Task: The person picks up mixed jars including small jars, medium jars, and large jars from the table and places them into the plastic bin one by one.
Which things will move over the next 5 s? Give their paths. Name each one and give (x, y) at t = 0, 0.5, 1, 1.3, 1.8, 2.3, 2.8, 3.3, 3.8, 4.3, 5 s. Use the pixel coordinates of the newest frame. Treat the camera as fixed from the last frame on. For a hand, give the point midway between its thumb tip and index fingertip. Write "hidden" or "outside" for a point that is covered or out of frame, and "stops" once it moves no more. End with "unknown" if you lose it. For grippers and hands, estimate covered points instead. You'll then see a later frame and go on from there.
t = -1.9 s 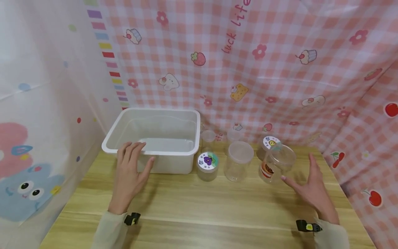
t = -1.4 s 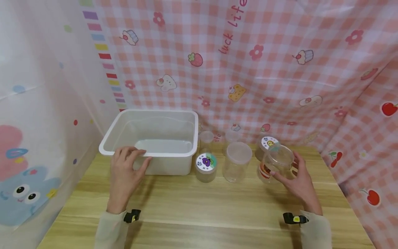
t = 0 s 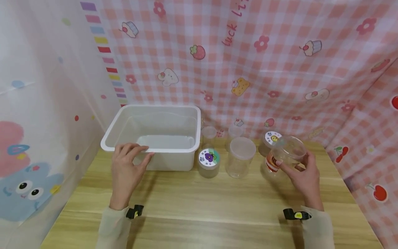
large clear jar with red label: (284, 154) (290, 150) (289, 138) (280, 131) (250, 125) (228, 119) (212, 115) (196, 113) (180, 118) (133, 136) (133, 136)
right hand: (283, 153) (289, 148) (288, 139) (278, 132) (250, 123) (230, 118) (213, 112) (196, 111) (181, 115) (182, 116) (197, 123)

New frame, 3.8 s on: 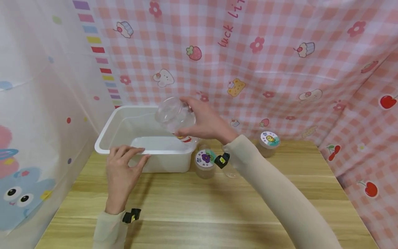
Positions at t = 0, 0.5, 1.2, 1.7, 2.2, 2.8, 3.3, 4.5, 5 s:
large clear jar with red label: (177, 119) (129, 137) stops
tall clear jar with frosted lid: (236, 157) (236, 157) (236, 157) (236, 157) (236, 157) (236, 157) (237, 158) (238, 152) (234, 146)
right hand: (177, 116) (179, 117) (194, 124) (208, 130) (228, 134) (241, 141) (240, 148) (237, 147) (234, 142)

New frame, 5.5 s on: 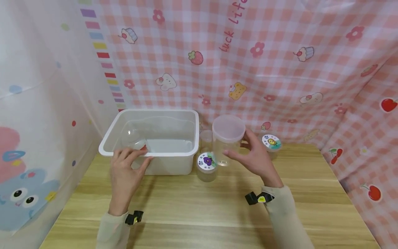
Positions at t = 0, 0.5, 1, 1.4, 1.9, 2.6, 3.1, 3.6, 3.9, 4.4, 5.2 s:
tall clear jar with frosted lid: (227, 139) (221, 133) (209, 125) (196, 118) (178, 115) (167, 124) (168, 145) stops
right hand: (226, 137) (221, 132) (209, 124) (196, 115) (180, 113) (170, 124) (177, 123) (186, 123) (192, 128) (204, 136) (214, 148)

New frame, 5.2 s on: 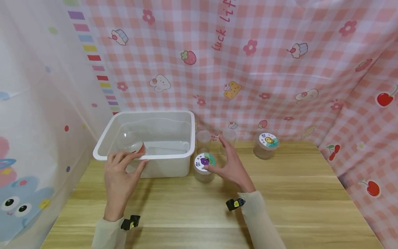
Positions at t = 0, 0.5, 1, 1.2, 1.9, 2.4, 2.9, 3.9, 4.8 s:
jar with purple flower lid: (205, 167) (205, 167) (205, 168) (205, 168) (206, 166) (210, 160) (212, 157) (209, 148) (192, 125)
right hand: (210, 149) (209, 156) (207, 163) (205, 165) (206, 163) (211, 157) (212, 153) (210, 145) (193, 123)

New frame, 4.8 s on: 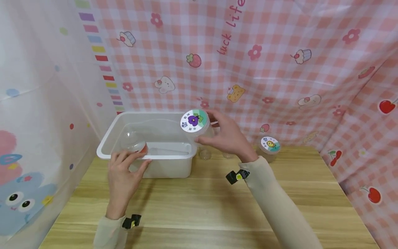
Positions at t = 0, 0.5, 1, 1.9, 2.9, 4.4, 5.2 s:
jar with purple flower lid: (196, 126) (184, 127) (163, 143) stops
right hand: (197, 125) (184, 127) (183, 129) (207, 128) (249, 133) (268, 146) (267, 146)

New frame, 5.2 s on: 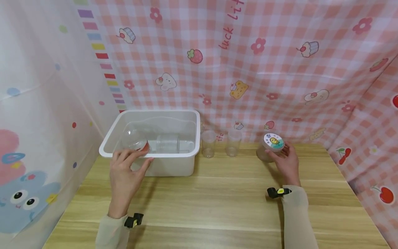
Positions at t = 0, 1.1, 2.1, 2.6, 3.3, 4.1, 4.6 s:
jar with yellow cartoon lid: (271, 147) (263, 140) (245, 138) (234, 137) (213, 128) (190, 122) (182, 128)
right hand: (271, 144) (264, 138) (247, 136) (236, 136) (216, 128) (195, 120) (184, 127)

